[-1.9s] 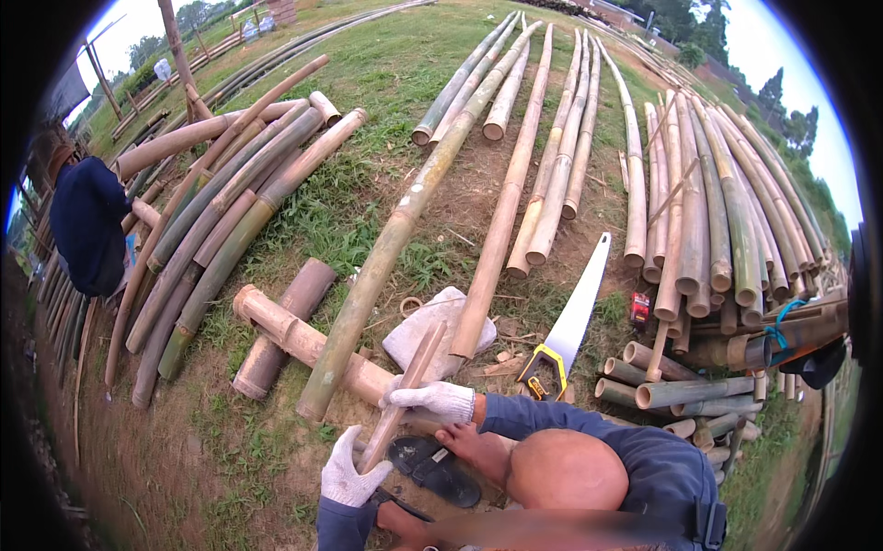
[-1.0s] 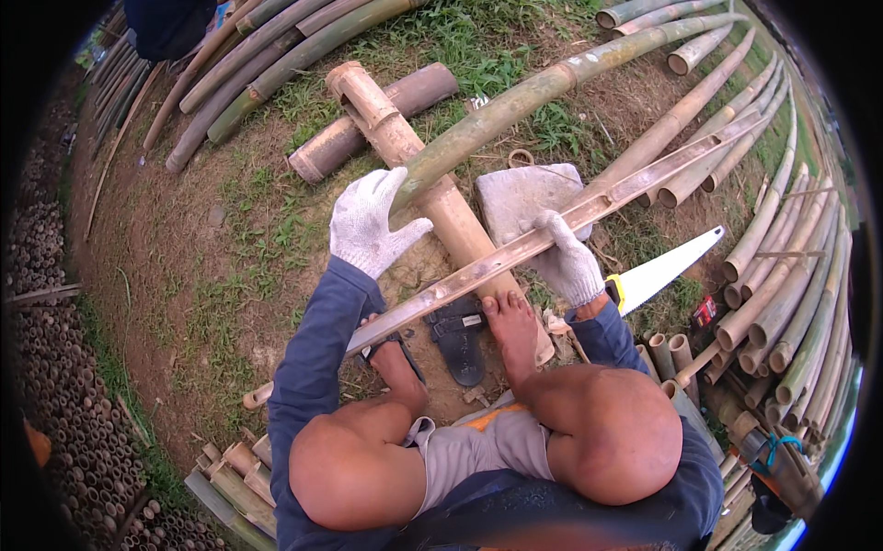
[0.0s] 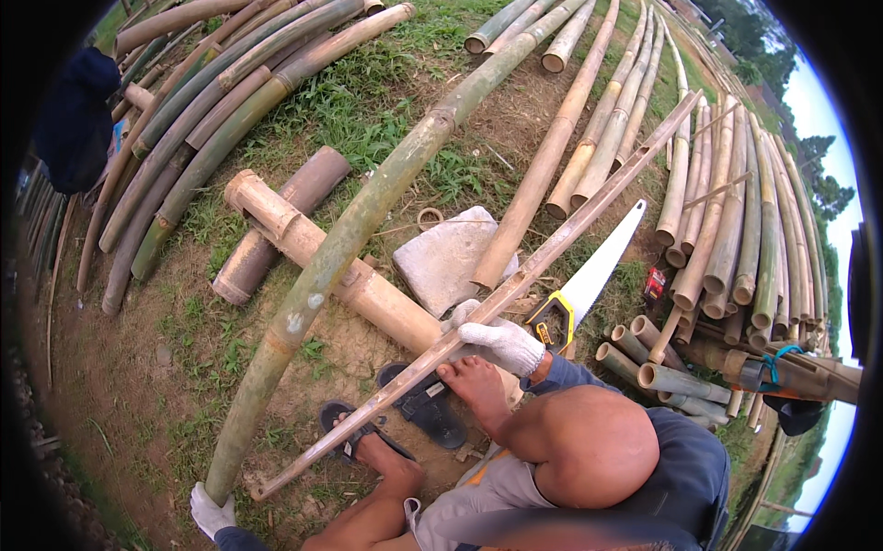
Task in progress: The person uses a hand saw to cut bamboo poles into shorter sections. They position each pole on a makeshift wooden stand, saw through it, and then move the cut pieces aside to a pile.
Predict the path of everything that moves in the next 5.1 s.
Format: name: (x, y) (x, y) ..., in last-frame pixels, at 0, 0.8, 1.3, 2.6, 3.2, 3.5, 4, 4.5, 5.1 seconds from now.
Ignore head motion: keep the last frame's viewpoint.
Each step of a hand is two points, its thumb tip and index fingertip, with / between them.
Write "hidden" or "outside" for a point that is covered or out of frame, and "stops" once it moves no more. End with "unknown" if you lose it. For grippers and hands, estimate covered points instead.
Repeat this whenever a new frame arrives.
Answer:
split bamboo measuring strip: (486, 310) (475, 308) (395, 416) (259, 460) (291, 426) (334, 364) (342, 348) (254, 391) (265, 406)
long green bamboo pole: (379, 193) (436, 153) (337, 303) (423, 148) stops
left hand: (231, 499)/(198, 482) (335, 348)/(307, 311) (267, 481)/(241, 461) (251, 509)/(233, 497) (269, 511)/(253, 493) (299, 471)/(267, 446) (311, 450)/(281, 412) (230, 499)/(201, 470) (241, 504)/(210, 483)
right hand: (461, 329)/(449, 323) (456, 312)/(446, 314) (483, 326)/(465, 332) (313, 320)/(309, 334) (316, 333)/(313, 355) (376, 311)/(366, 320) (411, 202)/(403, 211) (293, 290)/(292, 289) (291, 324)/(297, 320)

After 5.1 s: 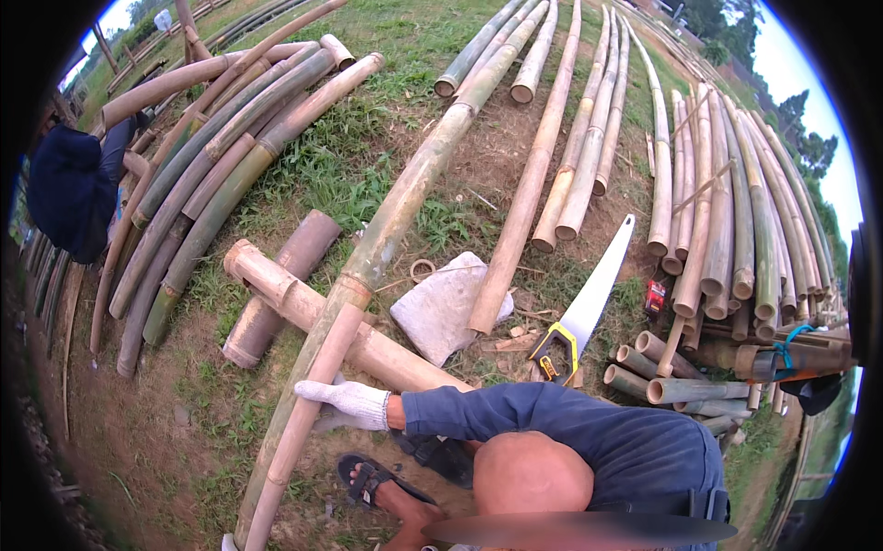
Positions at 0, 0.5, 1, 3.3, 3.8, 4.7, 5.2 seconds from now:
split bamboo measuring strip: (283, 461) (276, 471) (280, 445) (246, 511) (253, 489) (252, 488) (250, 497)
long green bamboo pole: (389, 220) (389, 220) (389, 220) (389, 220) (373, 269) (364, 286) (360, 301)
hand saw with orange and black handle: (585, 309) (585, 309) (585, 309) (585, 309) (585, 309) (592, 312) (645, 287)
left hand: outside/(235, 533) (262, 534)/(231, 515) (296, 461)/(257, 431) (282, 460)/(259, 442) (298, 436)/(261, 409) (313, 416)/(285, 382) (307, 415)/(280, 388)
right hand: (298, 385)/(305, 380) (289, 384)/(294, 394) (281, 380)/(292, 388) (314, 384)/(283, 372) (496, 334)/(501, 309) (518, 395)/(519, 378) (642, 373)/(646, 351)

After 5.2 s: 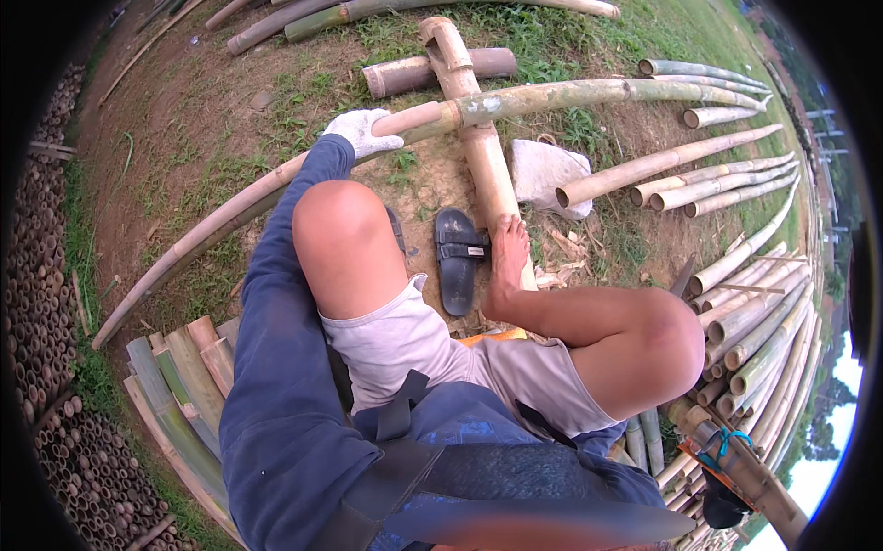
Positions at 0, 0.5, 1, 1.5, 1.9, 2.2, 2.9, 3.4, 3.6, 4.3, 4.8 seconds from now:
split bamboo measuring strip: (276, 179) (270, 184) (229, 214) (224, 201) (255, 192) (267, 186) (264, 188) (263, 188) (261, 184) (244, 169) (244, 169)
hand saw with orange and black handle: (682, 278) (762, 203) (464, 162) (464, 167) (482, 131) (498, 104) (538, 102) (573, 102) (606, 78) (551, 130) (533, 192)
left hand: (399, 147)/(390, 119) (410, 137)/(390, 125) (415, 137)/(393, 120) (406, 120)/(390, 105) (403, 133)/(393, 115) (399, 134)/(389, 113) (397, 136)/(386, 118) (392, 138)/(383, 119) (392, 127)/(384, 111) (398, 157)/(384, 118) (396, 152)/(381, 122)
right hand: (639, 334)/(650, 325) (710, 320)/(725, 284) (521, 198)/(519, 204) (521, 208)/(518, 207) (501, 217)/(503, 201) (479, 219)/(482, 198) (491, 255)/(491, 227) (490, 257)/(492, 226) (457, 197)/(467, 173) (502, 271)/(512, 235) (514, 305)/(526, 267)

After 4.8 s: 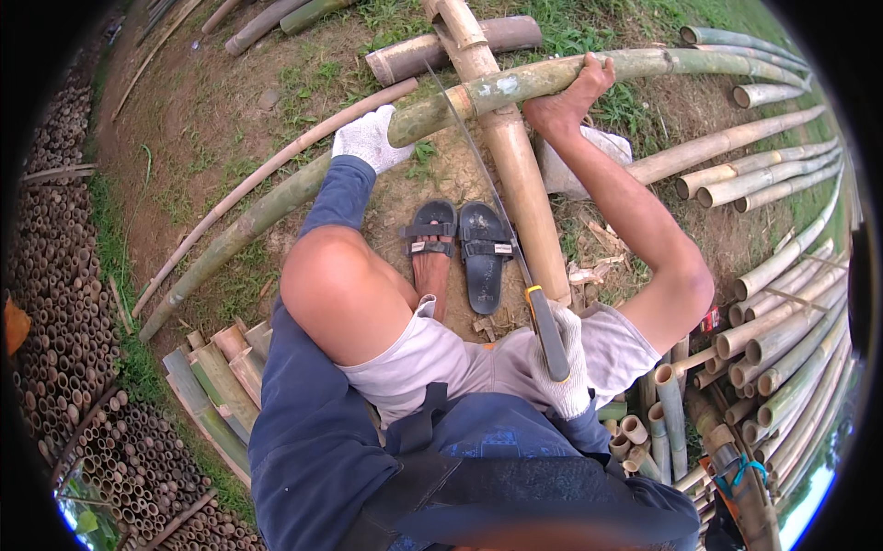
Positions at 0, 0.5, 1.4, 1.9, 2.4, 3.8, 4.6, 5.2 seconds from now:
hand saw with orange and black handle: (519, 259) (487, 180) (502, 209) (518, 258) (488, 179) (520, 265) (481, 164) (491, 183)
right hand: (532, 324)/(545, 286) (499, 247)/(511, 210) (517, 266)/(527, 230) (531, 333)/(543, 302) (503, 243)/(511, 207) (534, 347)/(546, 313) (502, 234)/(509, 197) (512, 258)/(522, 221)

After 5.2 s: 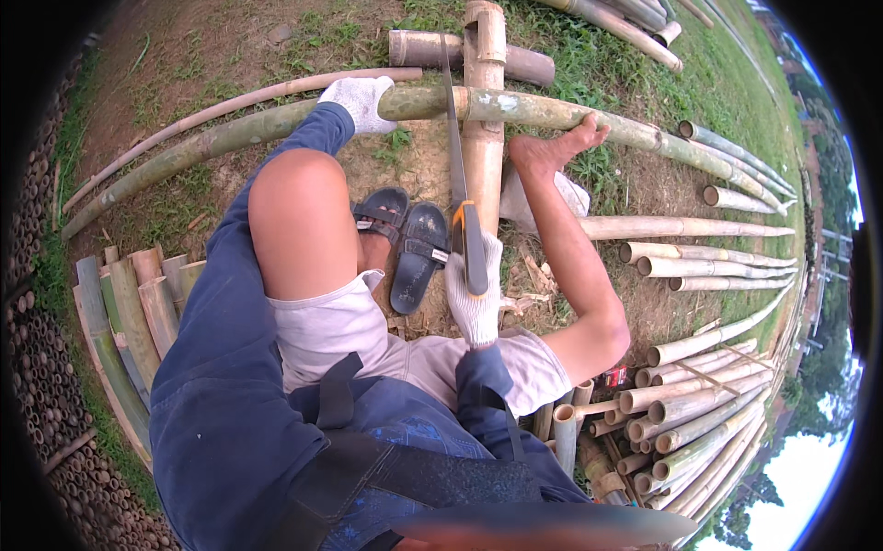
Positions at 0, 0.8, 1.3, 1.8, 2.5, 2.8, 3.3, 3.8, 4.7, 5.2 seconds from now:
hand saw with orange and black handle: (459, 186) (445, 108) (447, 132) (458, 242) (457, 171) (455, 155) (453, 130) (463, 230) (471, 272) (475, 245)
right hand: (453, 262)/(475, 230) (429, 167)/(451, 145) (433, 194)/(451, 167) (450, 321)/(473, 287) (455, 239)/(466, 213) (446, 231)/(462, 202) (440, 194)/(460, 167) (467, 314)/(486, 278) (465, 364)/(495, 340) (479, 324)/(495, 297)

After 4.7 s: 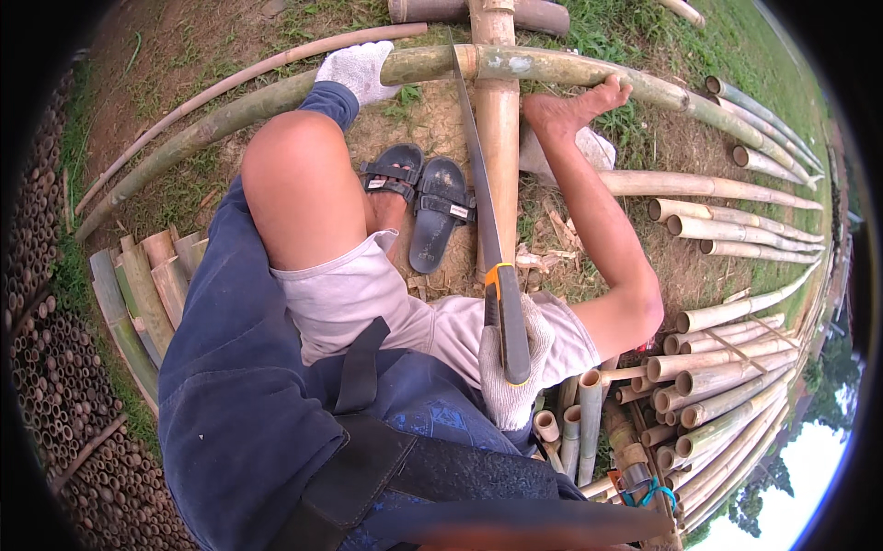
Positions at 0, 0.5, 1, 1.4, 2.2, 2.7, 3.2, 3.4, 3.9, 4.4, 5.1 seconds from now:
hand saw with orange and black handle: (487, 227) (491, 199) (484, 209) (464, 102) (478, 198) (465, 107) (460, 70) (470, 167) (461, 79) (461, 76) (460, 88)
right hand: (483, 326)/(514, 300) (497, 283)/(514, 253) (487, 274)/(502, 248) (470, 173)/(486, 141) (484, 269)/(494, 242) (468, 180)/(480, 156) (458, 134)/(473, 112) (473, 239)/(487, 210) (461, 153)/(473, 132) (464, 142)/(474, 124) (459, 151)/(472, 127)

